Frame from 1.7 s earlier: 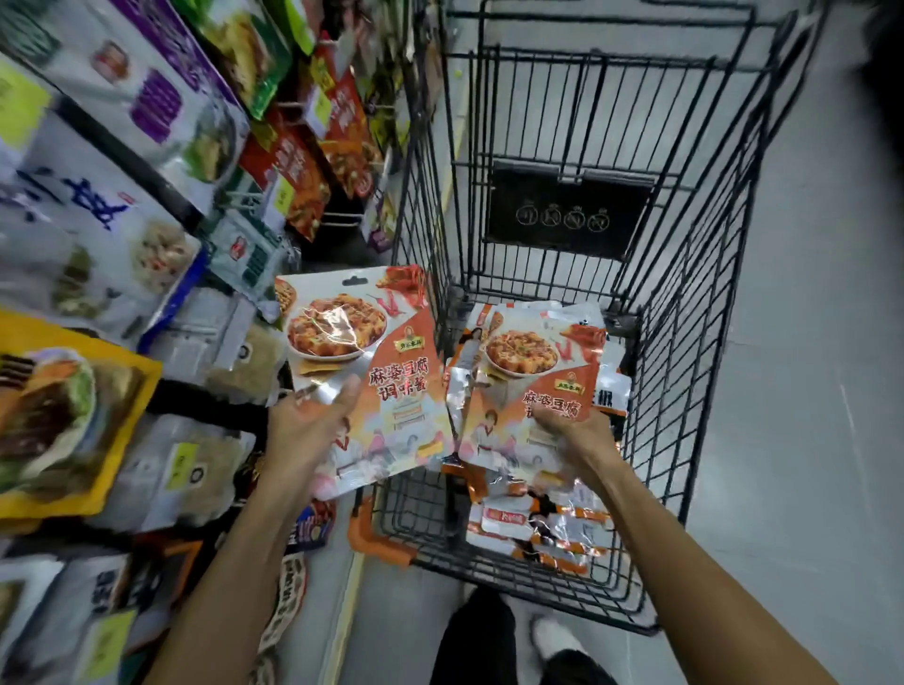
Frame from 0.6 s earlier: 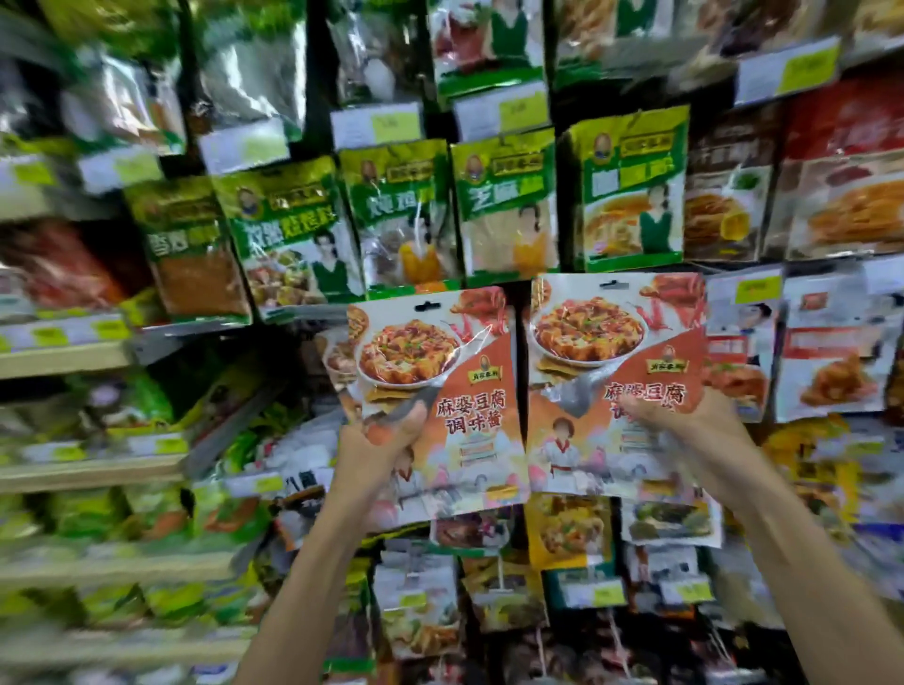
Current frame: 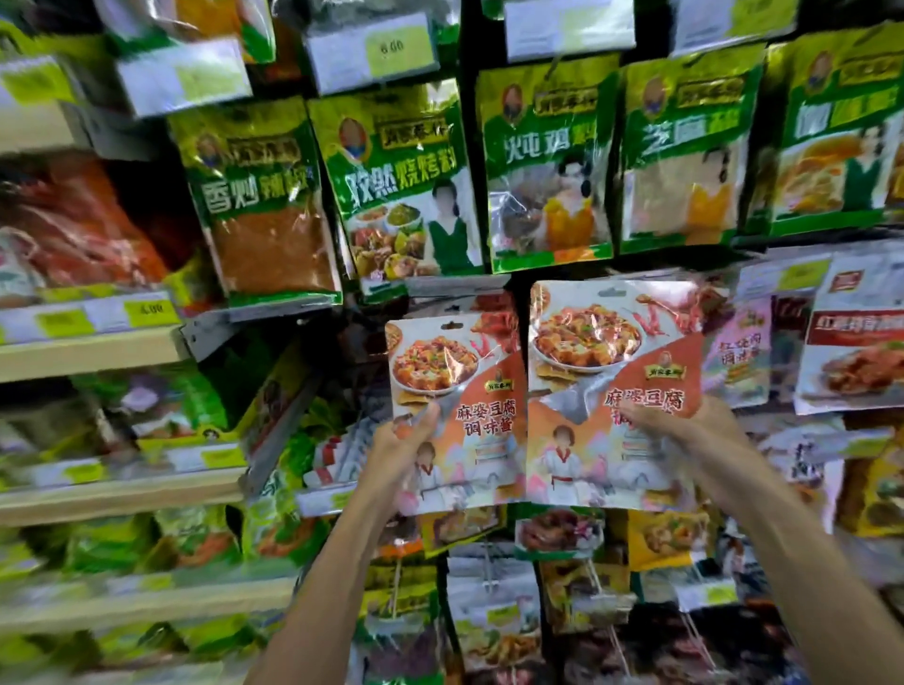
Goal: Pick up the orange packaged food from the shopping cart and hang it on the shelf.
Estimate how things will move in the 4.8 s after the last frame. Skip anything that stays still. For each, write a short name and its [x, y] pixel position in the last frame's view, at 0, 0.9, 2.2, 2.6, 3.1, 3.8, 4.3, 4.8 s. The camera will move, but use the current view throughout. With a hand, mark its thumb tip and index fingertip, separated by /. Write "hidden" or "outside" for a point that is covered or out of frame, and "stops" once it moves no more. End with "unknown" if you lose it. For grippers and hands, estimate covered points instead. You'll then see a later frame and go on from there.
orange mapo tofu sauce packet: [458, 410] [469, 390] [456, 327] hidden hidden hidden hidden hidden
orange mapo tofu sauce packet: [614, 393] [607, 393] [527, 428] [488, 407] [474, 390] [473, 387] [465, 376] [469, 378]
left hand: [439, 404]/[428, 447] [458, 384]/[459, 414] [498, 426]/[490, 425] [463, 403]/[444, 436] [457, 391]/[440, 411] [457, 388]/[447, 412] [446, 380]/[448, 404] [571, 534]/[584, 539]
right hand: [623, 409]/[640, 408] [615, 406]/[613, 394] [537, 442]/[533, 419] [613, 342]/[615, 323] [607, 291]/[616, 266] [609, 293]/[621, 263] [612, 305]/[628, 268] [718, 598]/[700, 589]

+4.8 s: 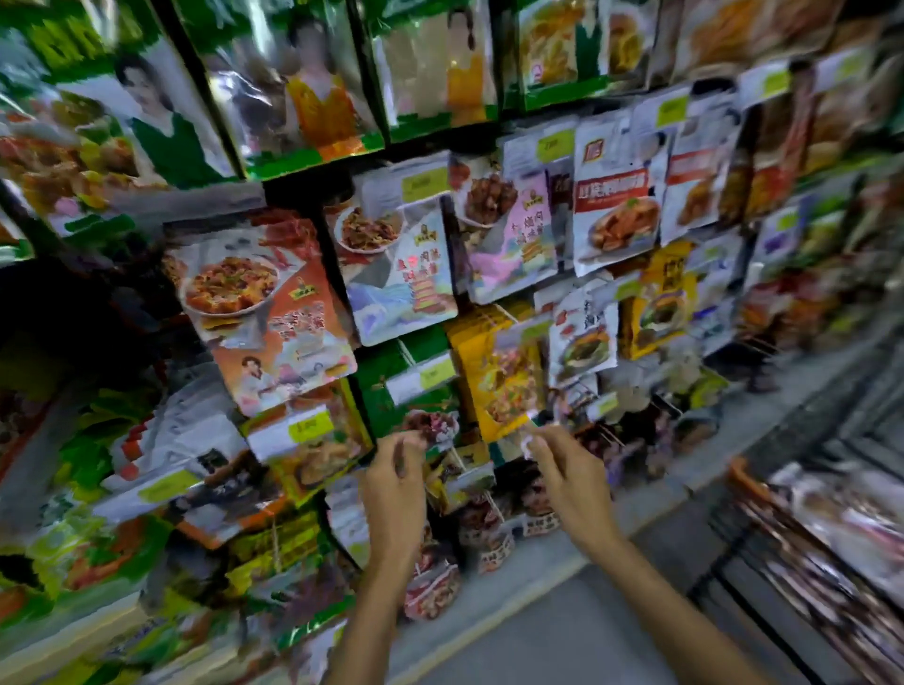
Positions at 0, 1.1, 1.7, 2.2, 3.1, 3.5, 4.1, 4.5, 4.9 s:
orange mapo tofu sauce packet: hidden outside [870, 528] [842, 514] outside [823, 375] [811, 372] [813, 370] [819, 364]
orange mapo tofu sauce packet: hidden hidden hidden hidden hidden [868, 500] [830, 511] [825, 504] [896, 481]
left hand: [410, 435]/[424, 435] [800, 400]/[787, 402] [810, 416]/[804, 412] [812, 414]/[806, 410] [882, 402]/[853, 390] [822, 373]/[800, 382] [810, 372]/[785, 376] [808, 372]/[788, 377] [819, 364]/[796, 368]
right hand: [534, 441]/[524, 439] outside [860, 548]/[888, 582] [825, 526]/[880, 551] outside [899, 501]/[903, 506] [839, 516]/[846, 528] [817, 501]/[824, 510] [884, 486]/[885, 491]

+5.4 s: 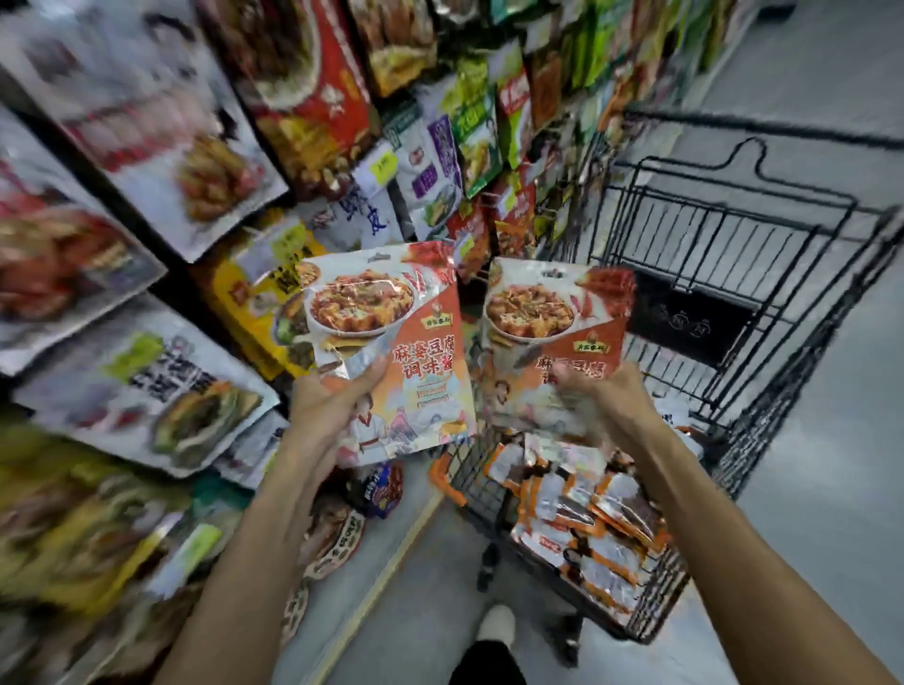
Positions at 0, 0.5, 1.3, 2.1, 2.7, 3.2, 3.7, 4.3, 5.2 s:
orange mapo tofu sauce packet: [391, 353] outside hidden hidden outside hidden hidden hidden hidden
orange mapo tofu sauce packet: [555, 350] [42, 399] hidden hidden hidden hidden hidden hidden hidden
left hand: [386, 353]/[363, 393] outside unknown
right hand: [551, 369]/[560, 371] [112, 403]/[137, 393] unknown

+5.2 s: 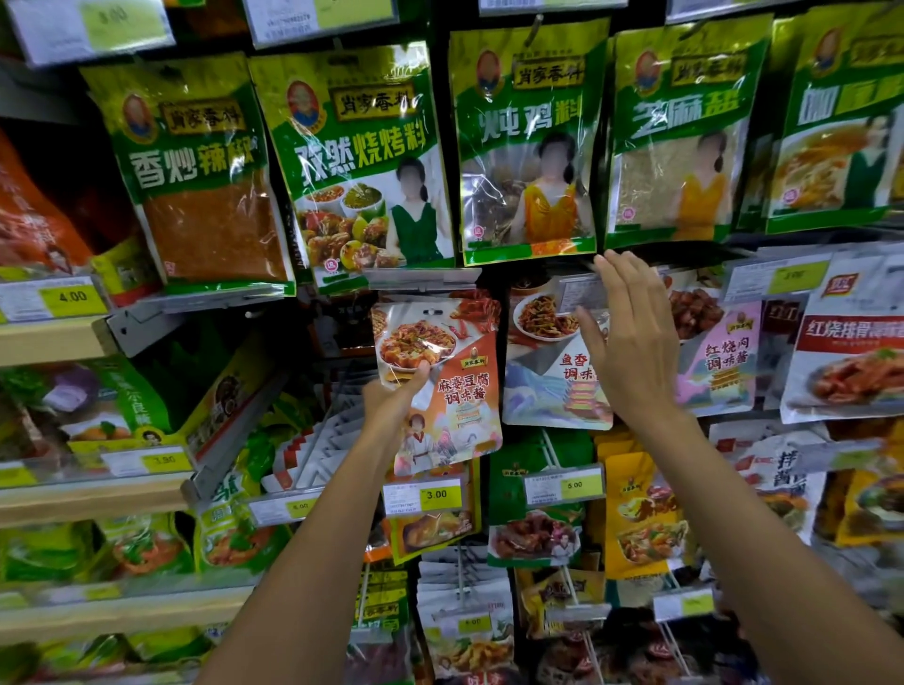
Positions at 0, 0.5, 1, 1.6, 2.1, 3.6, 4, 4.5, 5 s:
left hand: [431, 361]/[410, 379] [405, 394]/[381, 394] [653, 655]/[672, 669] outside outside outside outside outside outside
right hand: [584, 300]/[609, 258] [595, 362]/[608, 321] outside outside outside outside outside outside outside

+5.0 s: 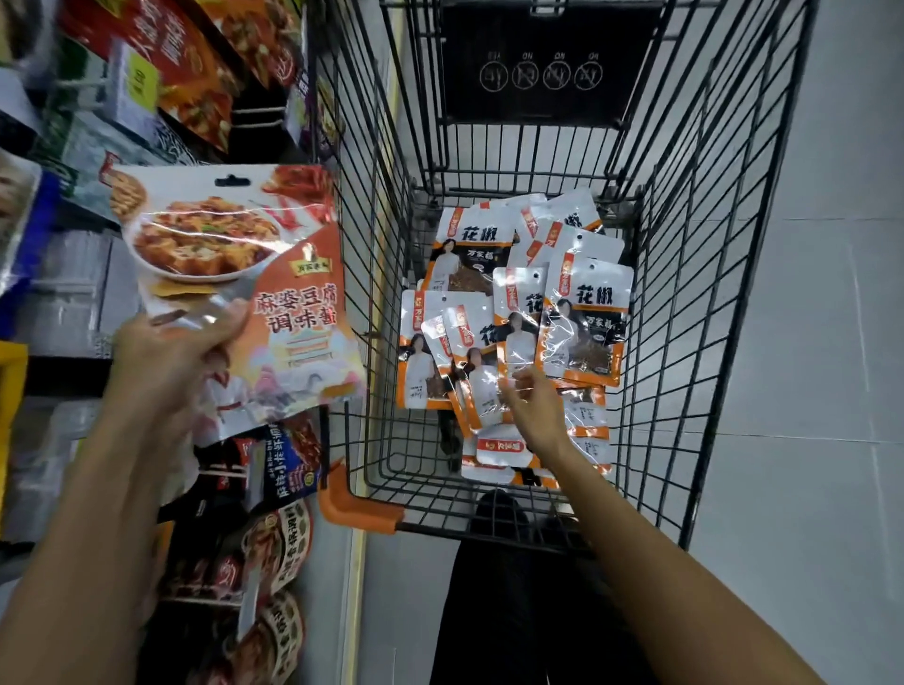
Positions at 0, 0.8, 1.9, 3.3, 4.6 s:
white, black and orange Sichuan pepper packet: [520, 319] [520, 319] [481, 360] hidden hidden
left hand: [249, 304]/[238, 310] [235, 315]/[226, 315] [258, 299]/[251, 292] unknown
right hand: [503, 382]/[510, 378] [449, 387]/[456, 367] [466, 384]/[533, 361] unknown

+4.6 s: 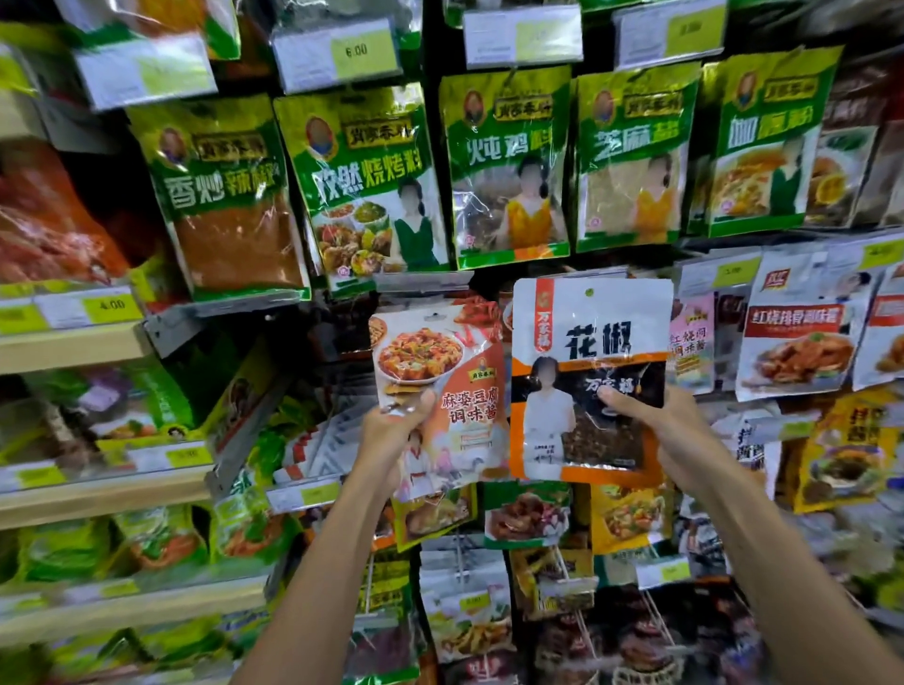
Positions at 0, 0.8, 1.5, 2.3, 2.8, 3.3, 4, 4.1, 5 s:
orange mapo tofu sauce packet: [438, 393] [429, 390] [434, 377] [434, 367] [428, 364] [412, 370] stops
white, black and orange Sichuan pepper packet: [589, 381] [555, 382] [557, 385] [558, 395] [552, 404] [505, 422] [275, 423] [269, 413] [272, 393]
left hand: [434, 394]/[430, 411] [426, 393]/[418, 420] [430, 375]/[426, 388] [418, 368]/[402, 382] [422, 368]/[410, 386] [354, 447]/[348, 439] [122, 322]/[105, 304] [126, 323]/[111, 311] [122, 335]/[114, 321]
right hand: [598, 390]/[595, 373] [566, 390]/[562, 382] [569, 392]/[562, 378] [566, 405]/[559, 396] [561, 413]/[561, 402] [513, 424]/[517, 405] [286, 427]/[306, 411] [277, 415]/[302, 394] [287, 389]/[315, 395]

